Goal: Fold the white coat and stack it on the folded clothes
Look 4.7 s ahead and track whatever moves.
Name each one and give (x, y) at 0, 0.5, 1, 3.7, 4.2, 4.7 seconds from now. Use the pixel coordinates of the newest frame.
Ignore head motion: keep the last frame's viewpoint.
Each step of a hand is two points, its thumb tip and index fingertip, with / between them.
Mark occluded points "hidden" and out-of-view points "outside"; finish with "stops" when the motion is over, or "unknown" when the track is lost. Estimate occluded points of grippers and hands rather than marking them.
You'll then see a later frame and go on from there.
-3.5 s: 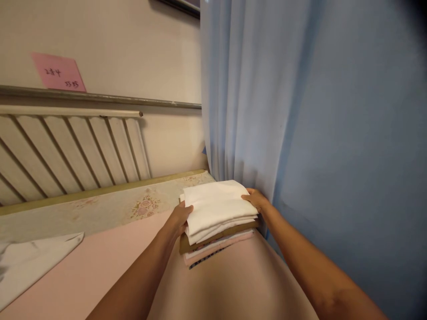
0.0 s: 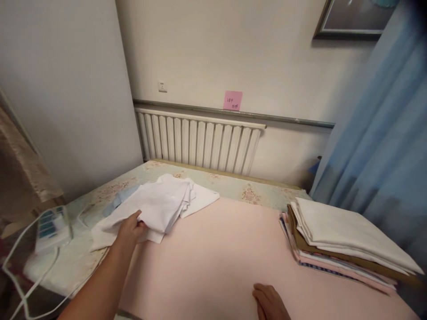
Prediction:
white coat with pockets: (153, 204) (158, 198) (159, 199) hidden (244, 263) (250, 279)
left hand: (142, 210)/(139, 207) (145, 184)/(142, 179) (147, 177)/(144, 171) unknown

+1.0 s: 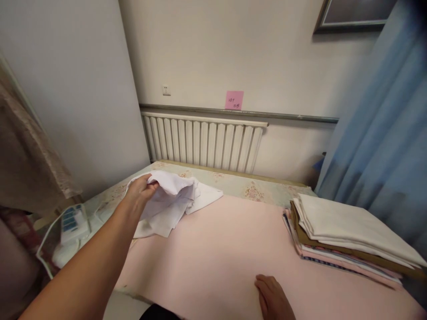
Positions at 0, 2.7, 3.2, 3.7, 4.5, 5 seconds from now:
white coat with pockets: (165, 196) hidden (246, 255) (252, 270) (256, 282) (252, 272)

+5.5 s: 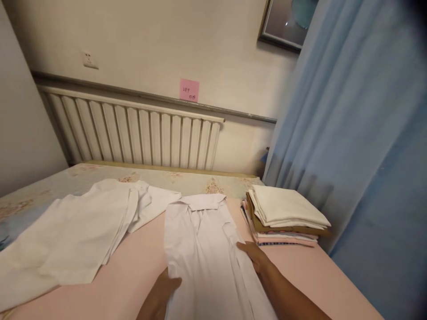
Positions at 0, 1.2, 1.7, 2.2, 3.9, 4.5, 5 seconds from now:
white coat with pockets: (207, 262) (202, 253) (205, 241) (206, 245) (205, 273) (206, 272) (210, 281)
left hand: (184, 278)/(185, 265) (175, 259)/(178, 254) unknown
right hand: (236, 243)/(236, 247) (211, 214)/(207, 210) (203, 182)/(200, 178) (237, 223)/(236, 220) (254, 273)/(250, 263) stops

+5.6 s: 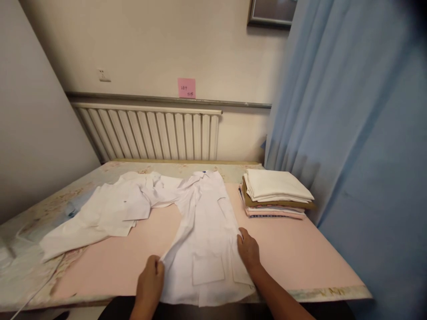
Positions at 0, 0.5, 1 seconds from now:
left hand: (158, 261)/(161, 264) (138, 259)/(133, 267) (132, 267)/(134, 270)
right hand: (241, 235)/(240, 229) (243, 236)/(242, 231) (251, 263)/(247, 251)

